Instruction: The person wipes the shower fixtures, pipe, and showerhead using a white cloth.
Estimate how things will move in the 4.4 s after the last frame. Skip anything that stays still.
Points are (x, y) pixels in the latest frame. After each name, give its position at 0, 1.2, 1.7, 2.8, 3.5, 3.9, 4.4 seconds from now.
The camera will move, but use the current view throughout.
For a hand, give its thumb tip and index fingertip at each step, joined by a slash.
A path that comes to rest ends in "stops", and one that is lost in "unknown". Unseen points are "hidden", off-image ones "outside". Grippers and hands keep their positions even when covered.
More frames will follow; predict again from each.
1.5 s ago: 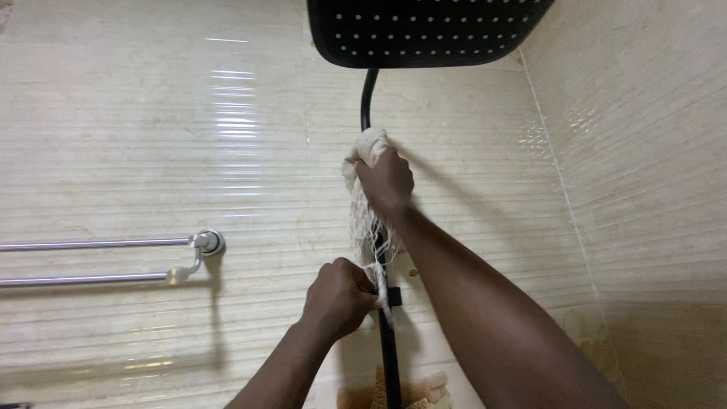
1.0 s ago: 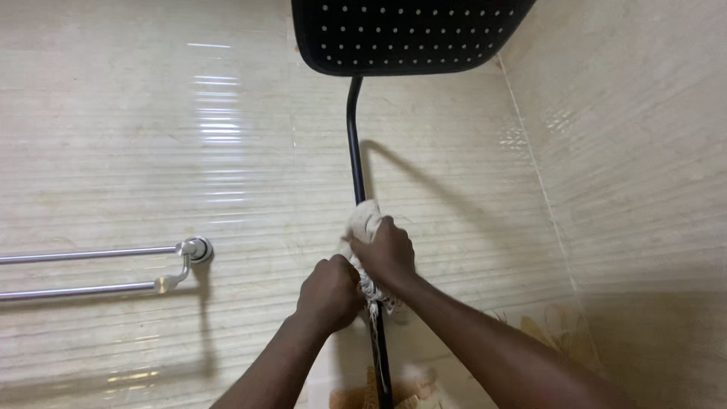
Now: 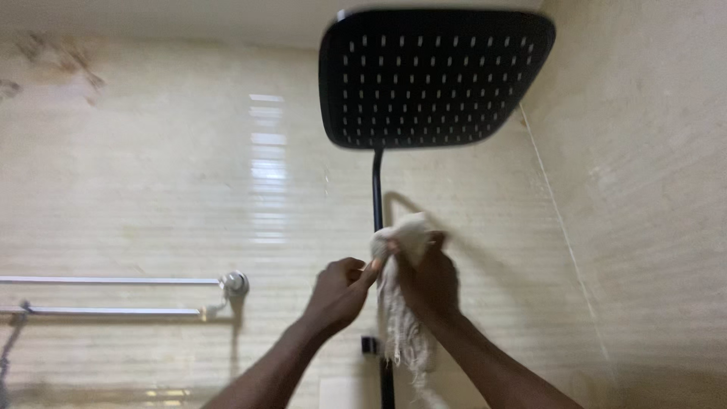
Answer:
white frayed cloth: (406, 256) (459, 169) (461, 142) (461, 116) (412, 126) (444, 111) (472, 119)
left hand: (377, 264)/(369, 278) (346, 127)/(340, 136) (359, 119)/(371, 143) (341, 98)/(361, 136) (342, 107)/(352, 115) (356, 114)/(360, 118) (366, 114)/(366, 118)
right hand: (393, 245)/(422, 244) (409, 170)/(485, 145) (397, 154)/(493, 115) (422, 133)/(492, 79) (382, 133)/(393, 87) (388, 110)/(427, 59) (413, 86)/(451, 33)

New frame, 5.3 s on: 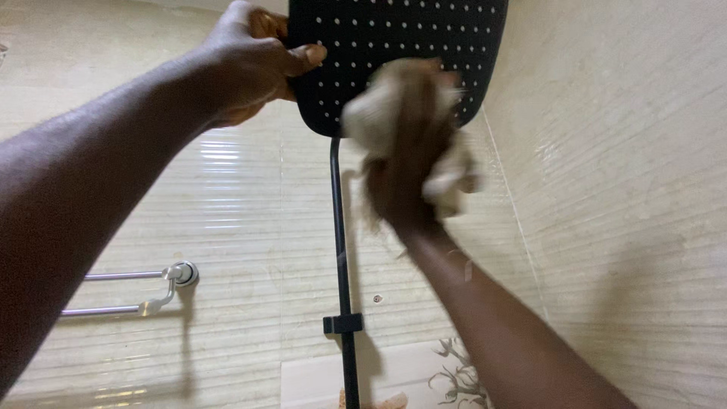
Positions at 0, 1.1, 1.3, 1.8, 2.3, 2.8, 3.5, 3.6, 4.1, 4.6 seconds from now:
white frayed cloth: (398, 119) (413, 54) (510, 83) (358, 152) (464, 106) (426, 64) (491, 62) (495, 69) (409, 154) (327, 169)
left hand: (325, 47)/(324, 50) (337, 56)/(344, 42) (335, 39)/(336, 34) (361, 40)/(353, 31) (335, 66)/(326, 62) (318, 67)/(304, 47) (306, 60)/(306, 60) (308, 58)/(305, 54) (315, 61)/(307, 54) (311, 67)/(314, 67)
right hand: (381, 131)/(405, 82) (339, 116)/(359, 63) (357, 112)/(383, 61) (349, 95)/(380, 41) (399, 90)/(440, 43) (333, 43)/outside outside (478, 0)/outside (380, 130)/(380, 129) (300, 146)/(297, 146)

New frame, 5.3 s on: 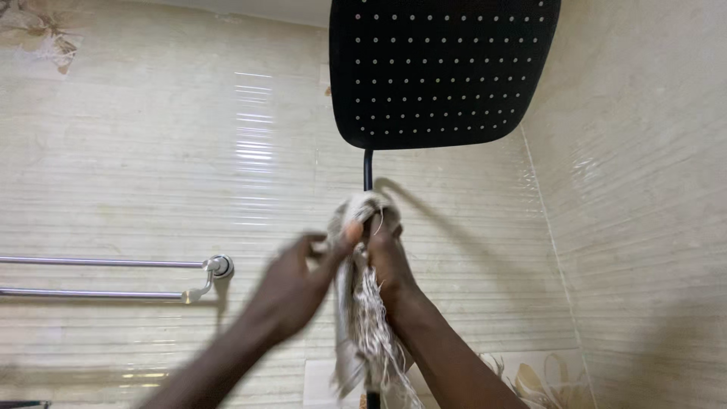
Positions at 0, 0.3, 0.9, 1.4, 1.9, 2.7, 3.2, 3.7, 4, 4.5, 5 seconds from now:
white frayed cloth: (361, 267) (344, 304) (368, 161) (326, 79) (332, 97) (305, 177) outside outside outside outside outside
left hand: (347, 225)/(329, 249) (304, 237)/(345, 255) (347, 101)/(365, 116) outside (351, 50)/(332, 40) (326, 157)/(319, 133) (334, 349)/(342, 380) outside outside outside outside
right hand: (367, 215)/(340, 230) (350, 229)/(344, 250) (480, 76)/(521, 58) (464, 87)/(500, 65) (465, 88)/(497, 72) (450, 113)/(470, 111) (416, 386)/(420, 396) outside outside outside outside

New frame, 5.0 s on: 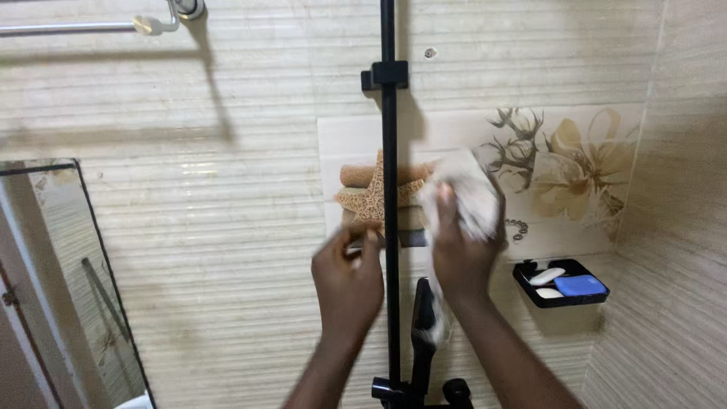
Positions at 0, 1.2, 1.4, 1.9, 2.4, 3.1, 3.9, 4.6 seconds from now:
white frayed cloth: (463, 202) (414, 111) (404, 117) (407, 297) (407, 73) outside outside (400, 159)
left hand: (370, 233)/(380, 229) (400, 55)/(390, 78) (403, 61)/(389, 74) (413, 59)/(396, 73) (370, 26)/(379, 97) (406, 43)/(382, 24) outside (388, 154)/(374, 150)
right hand: (446, 189)/(459, 171) (375, 135)/(413, 87) (384, 117)/(423, 95) (385, 275)/(415, 254) (388, 100)/(416, 40) outside (387, 22)/outside (380, 192)/(410, 154)

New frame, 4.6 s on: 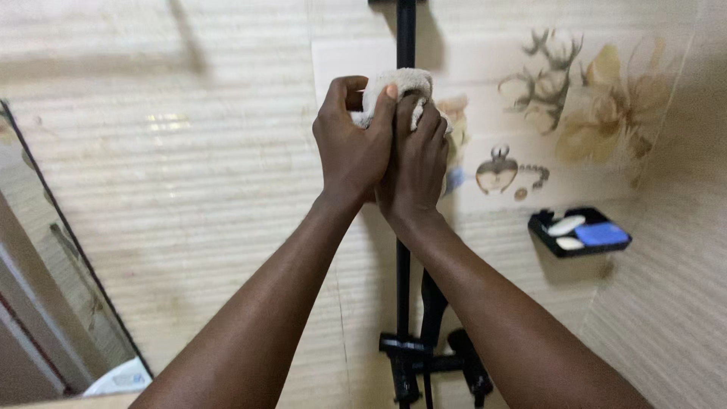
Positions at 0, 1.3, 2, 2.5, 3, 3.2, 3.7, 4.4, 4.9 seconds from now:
white frayed cloth: (400, 100) (394, 370) outside (458, 376) (461, 394) (462, 397) outside outside outside
left hand: (390, 92)/(371, 89) (360, 380)/(356, 372) outside outside outside/(386, 403) outside/(389, 406) outside/(382, 403) (373, 397)/(380, 393) (374, 407)/(378, 391)
right hand: (376, 140)/(414, 94) outside/(373, 369) outside (456, 393)/(459, 353) (465, 372)/(480, 351) (473, 374)/(480, 357) outside/(509, 400) outside/(426, 393) outside/(420, 396)

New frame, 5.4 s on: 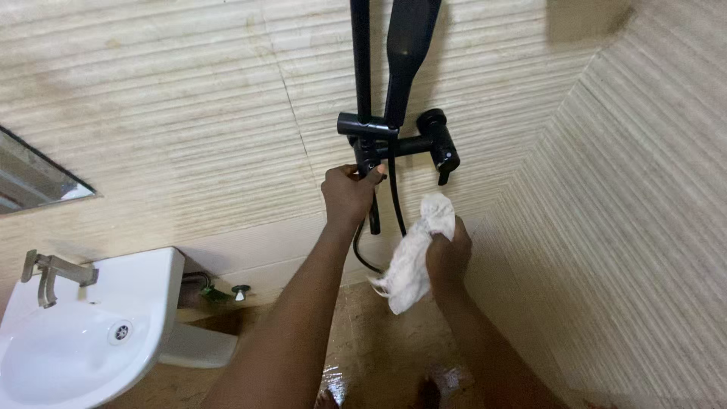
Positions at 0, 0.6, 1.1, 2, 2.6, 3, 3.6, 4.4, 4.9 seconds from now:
white frayed cloth: (417, 252) (429, 251) (392, 239) (225, 166) outside outside hidden hidden hidden
left hand: (384, 173)/(369, 183) (407, 224)/(408, 234) (351, 211)/(374, 208) (32, 88)/(31, 74) outside unknown
right hand: (437, 226)/(439, 203) (445, 221)/(433, 206) (420, 229)/(404, 195) (220, 128)/(206, 80) outside unknown

